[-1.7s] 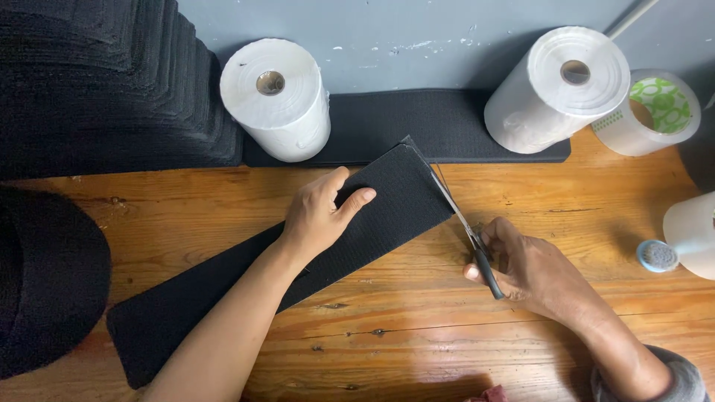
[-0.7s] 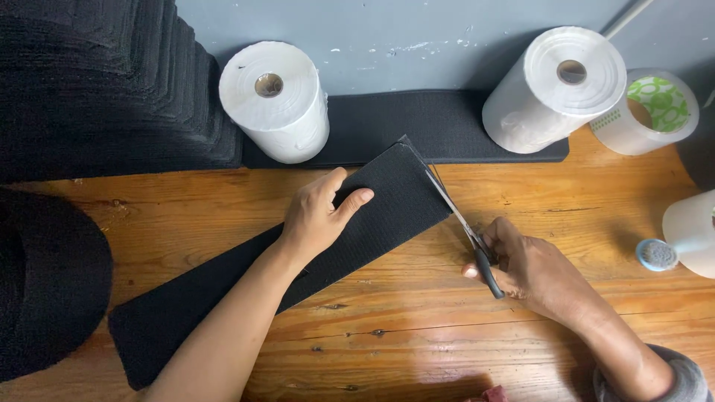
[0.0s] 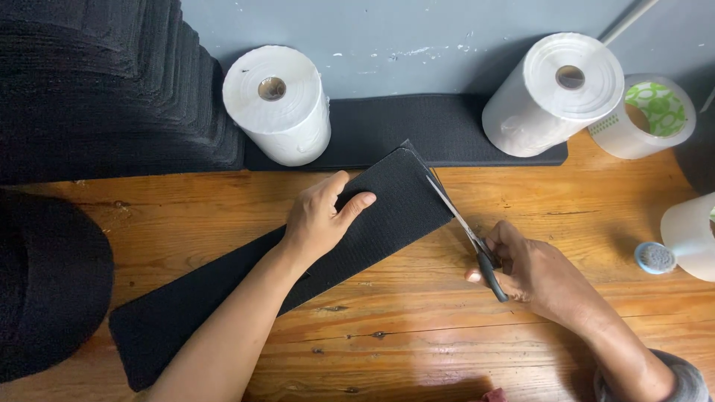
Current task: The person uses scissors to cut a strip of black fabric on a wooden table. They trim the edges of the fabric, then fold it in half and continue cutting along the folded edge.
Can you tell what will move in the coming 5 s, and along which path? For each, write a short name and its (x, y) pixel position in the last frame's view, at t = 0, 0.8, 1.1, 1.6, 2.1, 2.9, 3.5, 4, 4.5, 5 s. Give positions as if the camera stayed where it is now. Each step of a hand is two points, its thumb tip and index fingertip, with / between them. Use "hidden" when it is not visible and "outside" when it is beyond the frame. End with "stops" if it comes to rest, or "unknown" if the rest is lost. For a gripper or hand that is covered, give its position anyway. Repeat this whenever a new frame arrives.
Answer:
black fabric strip: (326, 267) (327, 270) (328, 270) (330, 273) (334, 276) (334, 276) (336, 276) (336, 277) (337, 277) (338, 268)
black-handled scissors: (475, 242) (478, 247) (479, 246) (480, 249) (481, 255) (479, 252) (482, 256) (479, 255) (480, 251) (479, 233)
left hand: (370, 196)/(335, 204) (374, 200)/(340, 206) (374, 201)/(338, 207) (376, 204)/(341, 209) (380, 209)/(345, 213) (381, 209)/(346, 213) (384, 212)/(349, 216) (384, 212)/(347, 216) (387, 211)/(359, 210) (387, 198)/(357, 200)
right hand: (467, 278)/(495, 260) (470, 283)/(498, 264) (471, 284)/(500, 266) (471, 285)/(501, 267) (473, 293)/(498, 268) (470, 291)/(495, 265) (473, 294)/(501, 270) (470, 292)/(498, 271) (471, 288)/(488, 260) (470, 266)/(485, 243)

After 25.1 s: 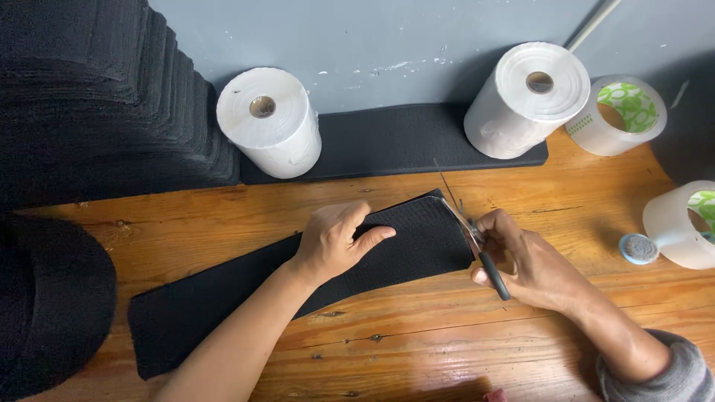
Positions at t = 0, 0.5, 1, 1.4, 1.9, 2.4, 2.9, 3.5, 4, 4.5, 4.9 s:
black-handled scissors: (475, 239) (500, 231) (487, 243) (495, 244) (480, 252) (481, 250) (476, 245) stops
right hand: (469, 276)/(476, 239) (498, 275)/(493, 235) (480, 289)/(493, 248) (497, 286)/(501, 252) (478, 293)/(491, 259) (480, 292)/(496, 259) (477, 287)/(492, 255) (471, 285)/(491, 257) stops

